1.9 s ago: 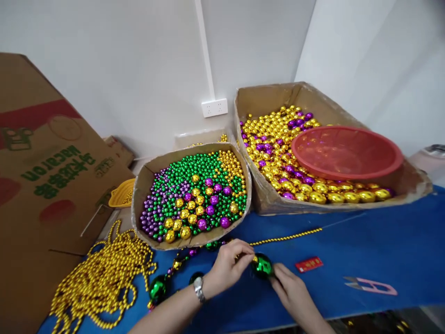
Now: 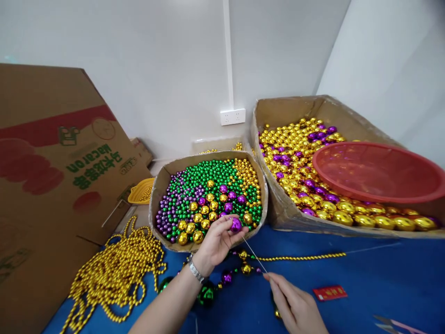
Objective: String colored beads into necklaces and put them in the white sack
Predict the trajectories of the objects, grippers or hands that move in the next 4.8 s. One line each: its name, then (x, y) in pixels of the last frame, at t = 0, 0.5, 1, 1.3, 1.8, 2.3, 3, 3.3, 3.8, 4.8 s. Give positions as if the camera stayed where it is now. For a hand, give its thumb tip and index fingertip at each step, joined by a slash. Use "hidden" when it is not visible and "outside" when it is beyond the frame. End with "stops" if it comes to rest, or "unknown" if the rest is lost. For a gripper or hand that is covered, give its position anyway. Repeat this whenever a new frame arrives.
long beading needle: (255, 256) (259, 258) (267, 249) (264, 249) (256, 252) (260, 252) (260, 251) (257, 251) (259, 253) (277, 256)
large purple bead: (236, 225) (244, 237) (273, 260) (271, 261) (265, 264) (267, 262) (268, 262) (265, 264) (266, 263) (284, 272)
small green bead: hidden hidden hidden hidden (240, 226) (248, 233) (258, 248) (256, 250) (257, 248) (279, 259)
large gold bead: hidden hidden hidden hidden hidden hidden (242, 219) (243, 223) (247, 235) (273, 246)
left hand: (233, 220)/(236, 217) (249, 238)/(246, 227) (239, 227)/(241, 225) (234, 231)/(239, 234) (239, 225)/(241, 221) (246, 225)/(248, 220) (238, 211)/(242, 211) (241, 217)/(240, 214) (254, 238)/(245, 221) (184, 200)/(186, 196)
right hand: (273, 284)/(263, 275) (275, 283)/(264, 274) (285, 280)/(276, 273) (282, 279)/(274, 273) (276, 281)/(267, 275) (279, 280)/(270, 272) (279, 280)/(269, 272) (278, 281)/(267, 274) (277, 280)/(266, 273) (289, 279)/(282, 256)

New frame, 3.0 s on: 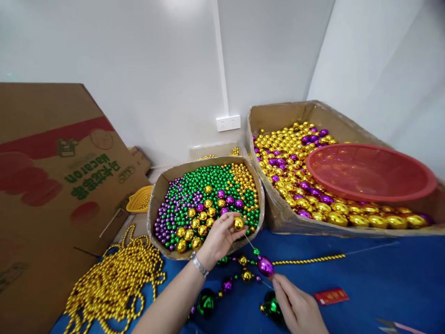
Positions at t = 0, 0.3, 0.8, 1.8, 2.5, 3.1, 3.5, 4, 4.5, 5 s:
multicolored bead necklace: (223, 283) (223, 283) (223, 283) (223, 283) (223, 283) (223, 283) (223, 283) (223, 283) (223, 283) (220, 293)
long beading needle: (258, 255) (255, 256) (256, 257) (275, 260) (297, 258) (287, 263) (256, 265) (256, 263) (276, 272) (263, 291)
large green bead: (272, 305) (272, 305) (272, 305) (272, 305) (272, 305) (272, 305) (277, 325) (257, 306) (264, 301) (261, 305)
small gold bead: (262, 308) (262, 308) (262, 308) (262, 308) (262, 308) (274, 326) outside (248, 314) (257, 314) hidden
large purple bead: (266, 266) (263, 268) (264, 267) (283, 275) (304, 274) (295, 278) (268, 279) (268, 277) (287, 283) (275, 304)
small green bead: (256, 252) (254, 254) (255, 252) (278, 262) (301, 260) (291, 263) (258, 264) (258, 262) (277, 271) (265, 291)
large gold bead: (238, 224) (240, 227) (245, 239) (272, 249) (295, 243) (283, 248) (248, 254) (248, 252) (267, 261) (254, 279)
small purple bead: hidden hidden hidden hidden hidden (202, 209) (227, 230) (231, 237) (260, 254) (247, 269)
left hand: (235, 215)/(239, 216) (237, 221)/(237, 219) (250, 242)/(242, 226) (182, 206)/(184, 202) (182, 208)/(184, 205) (199, 212)/(201, 208) (223, 230)/(225, 227) (227, 236)/(231, 233) (259, 252)/(257, 248) (248, 268)/(249, 263)
right hand: (277, 284)/(268, 277) (276, 286)/(266, 279) (275, 284)/(265, 277) (286, 283)/(281, 260) (306, 288)/(301, 259) (297, 289)/(291, 262) (278, 287)/(269, 265) (279, 286)/(271, 264) (295, 291)/(286, 271) (287, 320)/(276, 292)

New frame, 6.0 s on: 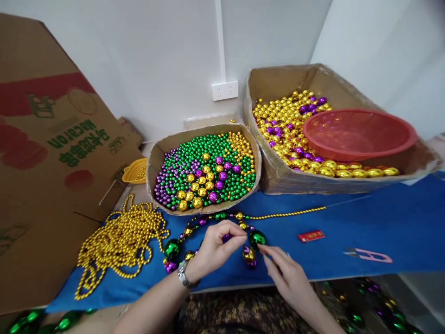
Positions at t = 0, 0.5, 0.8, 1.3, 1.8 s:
multicolored bead necklace: (205, 239) (200, 240) (201, 236) (204, 237) (198, 230)
long beading needle: (254, 242) (256, 236) (290, 219) (376, 195) (402, 182)
large purple bead: (251, 263) (261, 256) (268, 252) (270, 250) (241, 232)
small green bead: hidden hidden hidden (282, 246) (249, 229)
large gold bead: (248, 253) (265, 249) (276, 247) (293, 242) (258, 228)
small purple bead: hidden hidden hidden (305, 237) (270, 226)
left hand: (245, 238)/(245, 241) (250, 217)/(250, 219) (278, 259)/(276, 222) (265, 268)/(259, 247) (227, 240)/(229, 230)
right hand: (266, 258)/(255, 245) (269, 251)/(258, 245) (284, 241)/(276, 237) (358, 197)/(359, 197) (359, 194)/(360, 197)

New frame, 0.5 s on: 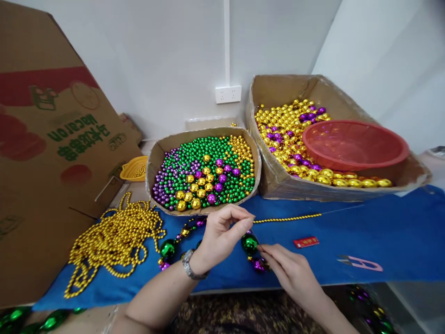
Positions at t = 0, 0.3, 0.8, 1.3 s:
multicolored bead necklace: (205, 241) (205, 237) (205, 238) (199, 231)
long beading needle: (255, 239) (289, 224) (372, 206) (397, 195)
large purple bead: (259, 260) (266, 255) (266, 254) (238, 234)
small green bead: hidden hidden (279, 251) (247, 233)
large gold bead: (262, 253) (272, 251) (289, 248) (256, 232)
small purple bead: hidden hidden (302, 242) (267, 230)
left hand: (251, 220)/(251, 222) (276, 263)/(275, 227) (260, 272)/(256, 251) (224, 242)/(227, 232)
right hand: (266, 255)/(256, 249) (283, 245)/(274, 242) (355, 207)/(356, 207) (356, 203)/(356, 206)

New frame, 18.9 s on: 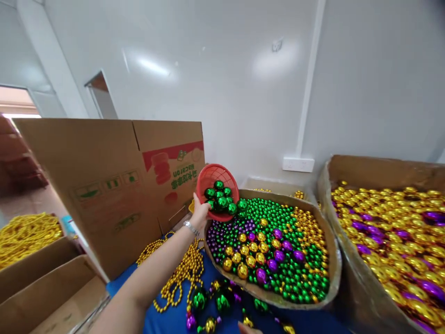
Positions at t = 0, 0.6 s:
red plastic basket: (199, 218) (226, 181)
bunch of large green beads: (203, 235) (233, 213)

